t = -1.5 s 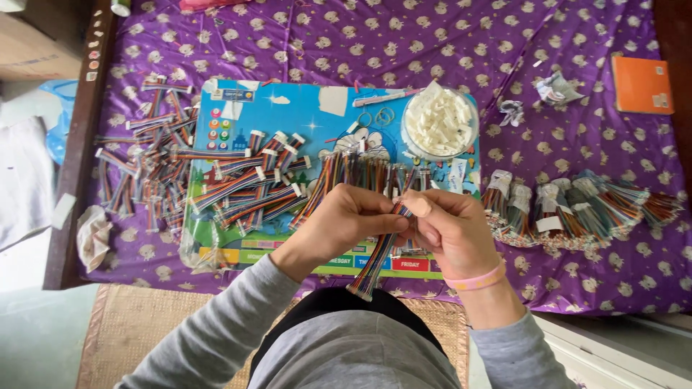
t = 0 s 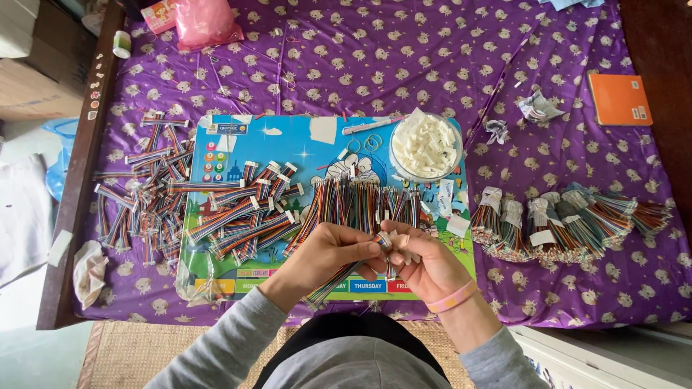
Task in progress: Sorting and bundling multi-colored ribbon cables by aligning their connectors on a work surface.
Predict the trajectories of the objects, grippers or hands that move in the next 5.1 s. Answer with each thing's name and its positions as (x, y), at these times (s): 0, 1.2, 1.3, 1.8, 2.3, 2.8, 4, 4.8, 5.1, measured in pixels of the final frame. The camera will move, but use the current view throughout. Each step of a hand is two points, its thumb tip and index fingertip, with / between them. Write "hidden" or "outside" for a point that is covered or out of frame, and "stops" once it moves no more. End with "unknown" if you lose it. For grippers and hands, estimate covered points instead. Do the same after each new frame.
multi-colored ribbon cable: (346, 271) (336, 273) (330, 273) (331, 272) (328, 275) (330, 278) (331, 278) (341, 282) (342, 282)
handful of small white plastic connectors: (411, 257) hidden hidden hidden hidden hidden hidden (428, 288) (427, 286)
left hand: (381, 249)/(387, 252) (380, 271)/(384, 273) (374, 271)/(378, 272) (379, 271)/(383, 273) (382, 272)/(383, 274) (379, 268)/(379, 275) (380, 275)/(383, 282) (378, 257)/(378, 266) (377, 255)/(379, 264)
right hand: (398, 242)/(387, 226) (395, 256)/(381, 245) (400, 249)/(384, 239) (401, 259)/(391, 242) (400, 262)/(390, 251) (396, 263)/(391, 253) (396, 274)/(392, 263) (403, 263)/(392, 254) (405, 262)/(393, 253)

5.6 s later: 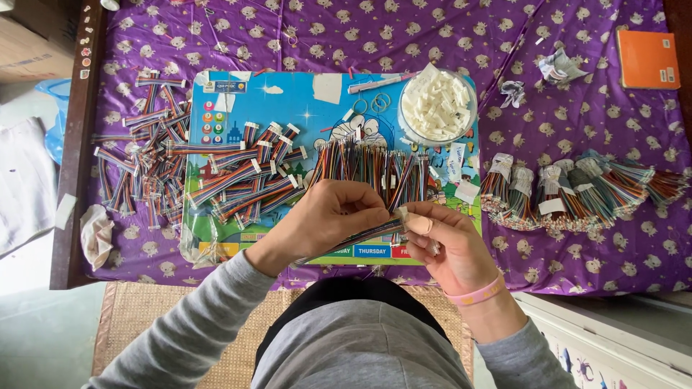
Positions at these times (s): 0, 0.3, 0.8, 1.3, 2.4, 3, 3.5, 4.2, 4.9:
multi-colored ribbon cable: (346, 241) (351, 244) (342, 253) (340, 253) (338, 251) (336, 234) (346, 230) (346, 223) (338, 225)
handful of small white plastic connectors: (434, 247) (436, 249) (433, 254) (433, 256) (427, 259) hidden hidden (435, 229) hidden
left hand: (386, 215)/(384, 225) (390, 218)/(386, 228) (387, 224)/(378, 234) (389, 222)/(380, 232) (382, 221)/(373, 235) (383, 213)/(376, 225) (383, 212)/(378, 228) (378, 214)/(370, 234) (382, 216)/(369, 233)
right hand: (414, 224)/(400, 213) (416, 225)/(403, 214) (414, 232)/(400, 218) (414, 234)/(403, 220) (408, 235)/(399, 223) (404, 229)/(403, 224) (404, 229)/(402, 226) (400, 226)/(401, 221) (395, 221)/(394, 216)

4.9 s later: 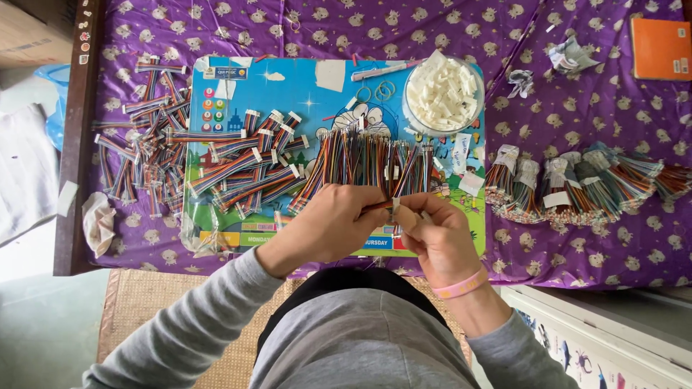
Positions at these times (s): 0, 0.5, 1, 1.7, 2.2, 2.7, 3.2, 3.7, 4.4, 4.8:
multi-colored ribbon cable: (339, 216) (243, 169) (238, 177) stops
multi-colored ribbon cable: hidden (432, 187) (436, 188) (404, 154) (391, 173) (381, 228) (377, 237) (374, 234) (365, 236) (352, 226)
left hand: (385, 207)/(371, 224) (269, 149)/(265, 140) (365, 192)/(368, 187) (423, 212)/(426, 224) (399, 157)/(408, 169) (414, 191)/(411, 206) (414, 202)/(404, 222) (401, 203)/(397, 216) (403, 200)/(405, 213) (389, 195)/(390, 197)
right hand: (399, 212)/(398, 208) (443, 217)/(446, 222) (436, 218)/(439, 224) (412, 216)/(403, 217) (405, 234)/(400, 242) (414, 178)/(406, 178) (418, 187)/(410, 182) (420, 187)/(411, 184) (409, 177)/(402, 185) (429, 186)/(410, 178)

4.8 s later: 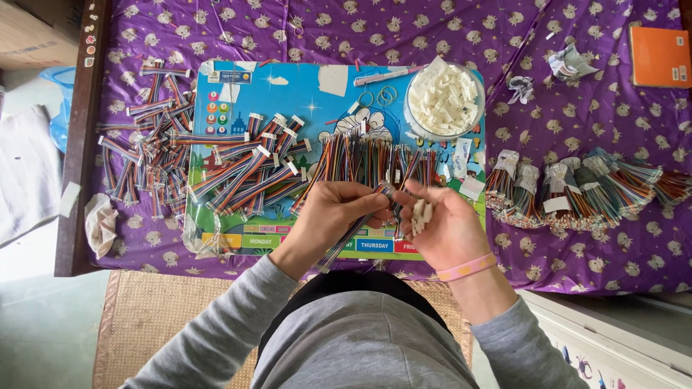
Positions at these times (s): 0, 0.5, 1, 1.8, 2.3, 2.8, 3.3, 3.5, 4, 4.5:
multi-colored ribbon cable: (353, 230) (350, 249) (344, 257) (339, 251) (337, 248) (335, 256) stops
handful of small white plastic connectors: (421, 215) (426, 243) (428, 245) (432, 248) hidden hidden hidden hidden hidden hidden
left hand: (389, 199)/(390, 201) (392, 233)/(395, 236) (394, 253)/(395, 250) (391, 245)/(393, 245) (390, 249)/(393, 247) (388, 260)/(393, 259) (389, 259)/(392, 258) (390, 260)/(393, 258) stops
right hand: (428, 190)/(410, 183) (405, 229)/(396, 218) (407, 235)/(395, 223) (416, 234)/(404, 222) (414, 236)/(402, 224) (410, 248)/(399, 232) (411, 248)/(401, 234) (410, 250)/(402, 235) (408, 256)/(397, 241) (412, 249)/(399, 235)

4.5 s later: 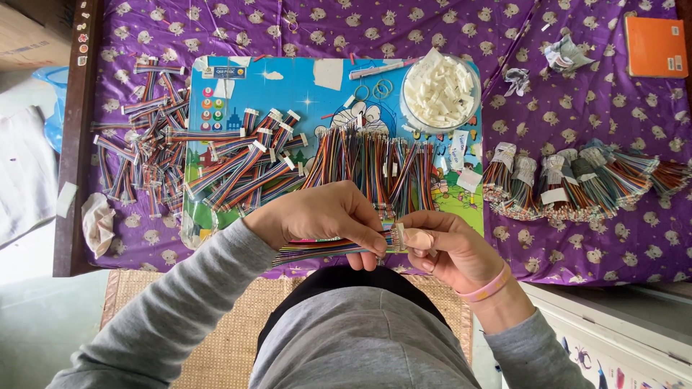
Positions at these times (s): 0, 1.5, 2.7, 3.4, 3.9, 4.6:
multi-colored ribbon cable: (331, 247) (336, 241) (346, 219) (345, 213) (256, 173) (257, 176)
left hand: (386, 253)/(390, 252) (388, 241)/(386, 247) (384, 215)/(372, 235) (379, 203)/(367, 218) (279, 159)/(272, 161) (364, 187)/(365, 185)
right hand: (409, 239)/(396, 226) (399, 235)/(397, 226) (404, 224)/(399, 213) (404, 221)/(399, 211) (406, 220)/(414, 231) (434, 219)/(441, 221)

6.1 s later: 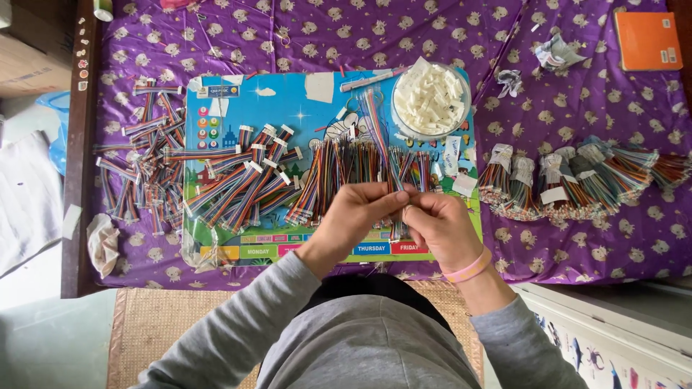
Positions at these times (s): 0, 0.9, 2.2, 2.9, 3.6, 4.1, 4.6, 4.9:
multi-colored ribbon cable: (385, 157) (375, 219) (366, 243) (358, 234) (342, 248) (342, 253) (335, 248) (332, 243)
handful of small white plastic connectors: hidden hidden hidden (420, 221) hidden hidden hidden (422, 242)
left hand: (404, 194)/(407, 209) (395, 164)/(399, 176) (404, 209)/(404, 220) (384, 195)/(390, 205) (379, 228)/(382, 234) (384, 241)/(388, 245) (380, 236)/(385, 239) (380, 236)/(383, 239)
right hand: (407, 215)/(400, 220) (413, 198)/(403, 214) (400, 178)/(411, 221) (408, 183)/(398, 184) (395, 227)/(385, 217) (396, 232)/(385, 218) (408, 228)/(394, 219) (408, 227)/(394, 216)

